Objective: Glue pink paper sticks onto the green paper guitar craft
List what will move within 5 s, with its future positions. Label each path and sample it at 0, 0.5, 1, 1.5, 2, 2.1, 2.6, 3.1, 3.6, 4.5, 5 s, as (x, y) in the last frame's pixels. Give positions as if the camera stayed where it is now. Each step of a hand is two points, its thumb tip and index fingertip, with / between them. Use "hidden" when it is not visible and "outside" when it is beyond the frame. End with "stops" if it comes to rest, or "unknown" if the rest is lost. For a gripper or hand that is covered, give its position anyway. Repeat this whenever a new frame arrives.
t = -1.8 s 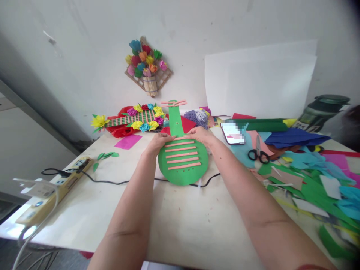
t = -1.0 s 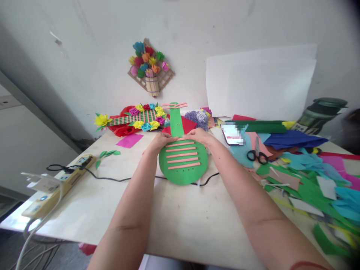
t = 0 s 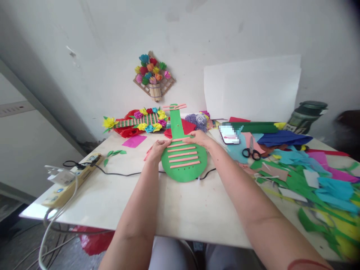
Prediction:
right hand: (183, 142)/(186, 140) (182, 143)/(186, 142) (182, 143)/(185, 141) (181, 129)/(179, 126) (181, 127)/(180, 129) (183, 127)/(182, 128) (196, 135)/(195, 135) (209, 140)/(209, 140) (199, 143)/(197, 143) (189, 147)/(189, 150) (244, 134)/(240, 135)

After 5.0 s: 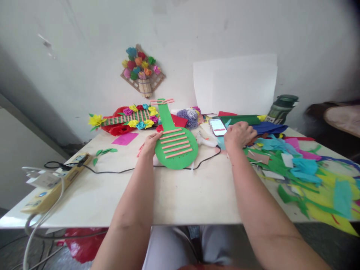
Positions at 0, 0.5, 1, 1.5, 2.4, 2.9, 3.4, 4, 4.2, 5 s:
green paper guitar: (173, 139) (175, 141) (175, 142) (174, 145) (173, 146) (175, 147) (164, 133) (163, 129) (160, 127) (166, 125)
left hand: (162, 133)/(163, 135) (160, 130)/(165, 134) (164, 134)/(165, 136) (165, 134)/(167, 137) (168, 137)/(166, 141) (171, 139)/(164, 142) unknown
right hand: (232, 125)/(229, 126) (194, 126)/(193, 127) (180, 131)/(184, 133) (178, 134)/(183, 135) (176, 136)/(181, 136) (173, 137)/(181, 139) (182, 126)/(184, 131) (187, 123)/(187, 126) (185, 125)/(186, 129) (188, 127)/(189, 128)

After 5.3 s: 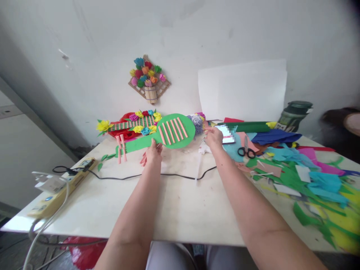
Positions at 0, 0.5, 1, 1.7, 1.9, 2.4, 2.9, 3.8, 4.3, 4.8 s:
green paper guitar: (166, 133) (168, 135) (168, 135) (173, 135) (172, 134) (175, 127) (170, 124) (173, 125) stops
white hot glue gun: (205, 146) (208, 143) (209, 142) (209, 144) (209, 141) hidden hidden hidden hidden (212, 148)
bunch of pink paper sticks: (144, 158) (144, 158) (144, 158) (144, 158) (144, 158) (145, 160) (146, 161) (164, 150) (171, 146) (172, 154)
left hand: (153, 139)/(155, 141) (156, 139)/(156, 142) (157, 141)/(158, 142) (162, 140)/(161, 140) (161, 138)/(160, 138) (159, 137)/(159, 138) (147, 160)/(144, 151) (150, 152)/(147, 153) (173, 148)/(171, 148) (146, 153)/(146, 153)

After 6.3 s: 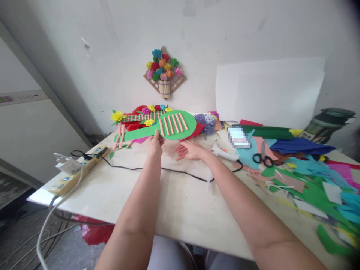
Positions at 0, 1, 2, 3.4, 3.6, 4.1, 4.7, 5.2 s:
green paper guitar: (166, 127) (175, 131) (182, 138) (184, 131) stops
pink paper stick: hidden (188, 141) (197, 139) (198, 136) (197, 137) (196, 139) (191, 141) (184, 143)
left hand: (158, 128)/(160, 135) (169, 132)/(172, 137) (176, 149)/(169, 138) (184, 144)/(181, 138) (186, 147)/(181, 141) (186, 147)/(181, 141) (187, 135)/(188, 138) (183, 137)/(183, 140)
right hand: (186, 156)/(178, 147) (194, 145)/(190, 144) (197, 148)/(193, 144) (196, 144)/(193, 142) (196, 145)/(192, 144) (197, 146)/(195, 145) (197, 148)/(196, 145) (200, 152)/(200, 148)

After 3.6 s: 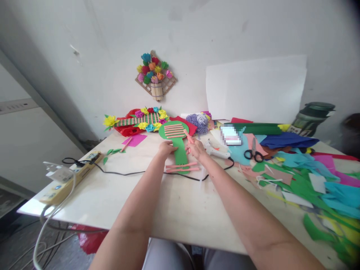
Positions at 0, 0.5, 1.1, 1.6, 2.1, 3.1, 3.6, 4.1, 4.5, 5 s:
pink paper stick: (189, 137) (189, 139) (183, 141) (176, 144) (178, 143) (180, 141) stops
left hand: (179, 148)/(174, 142) (179, 148)/(175, 142) (178, 136)/(180, 139) (175, 139)/(175, 141) (175, 139)/(177, 139) (175, 138)/(176, 141) (176, 137)/(178, 140) (173, 135)/(177, 138) (177, 138)/(177, 140) (177, 138)/(177, 141)
right hand: (188, 145)/(185, 144) (190, 146)/(188, 146) (189, 148)/(189, 145) (193, 152)/(193, 148) (193, 142)/(193, 145) (183, 144)/(184, 143) (184, 140)/(186, 140) stops

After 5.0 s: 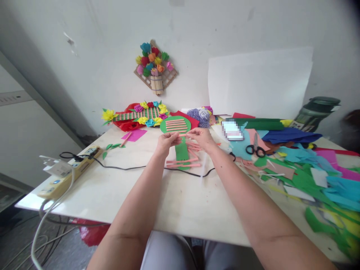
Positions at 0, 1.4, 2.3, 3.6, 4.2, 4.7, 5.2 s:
pink paper stick: hidden (193, 143) (194, 142) (187, 140) (183, 143) (183, 141) (157, 137)
left hand: (179, 132)/(178, 136) (173, 130)/(171, 135) (175, 133)/(173, 136) (178, 135)/(175, 139) (181, 141)/(178, 142) (181, 141)/(178, 140) (156, 135)/(155, 133)
right hand: (186, 134)/(187, 134) (197, 148)/(199, 148) (199, 143)/(197, 144) (199, 141)/(197, 140) (196, 143)/(197, 144) (190, 139)/(190, 142) (199, 138)/(197, 139)

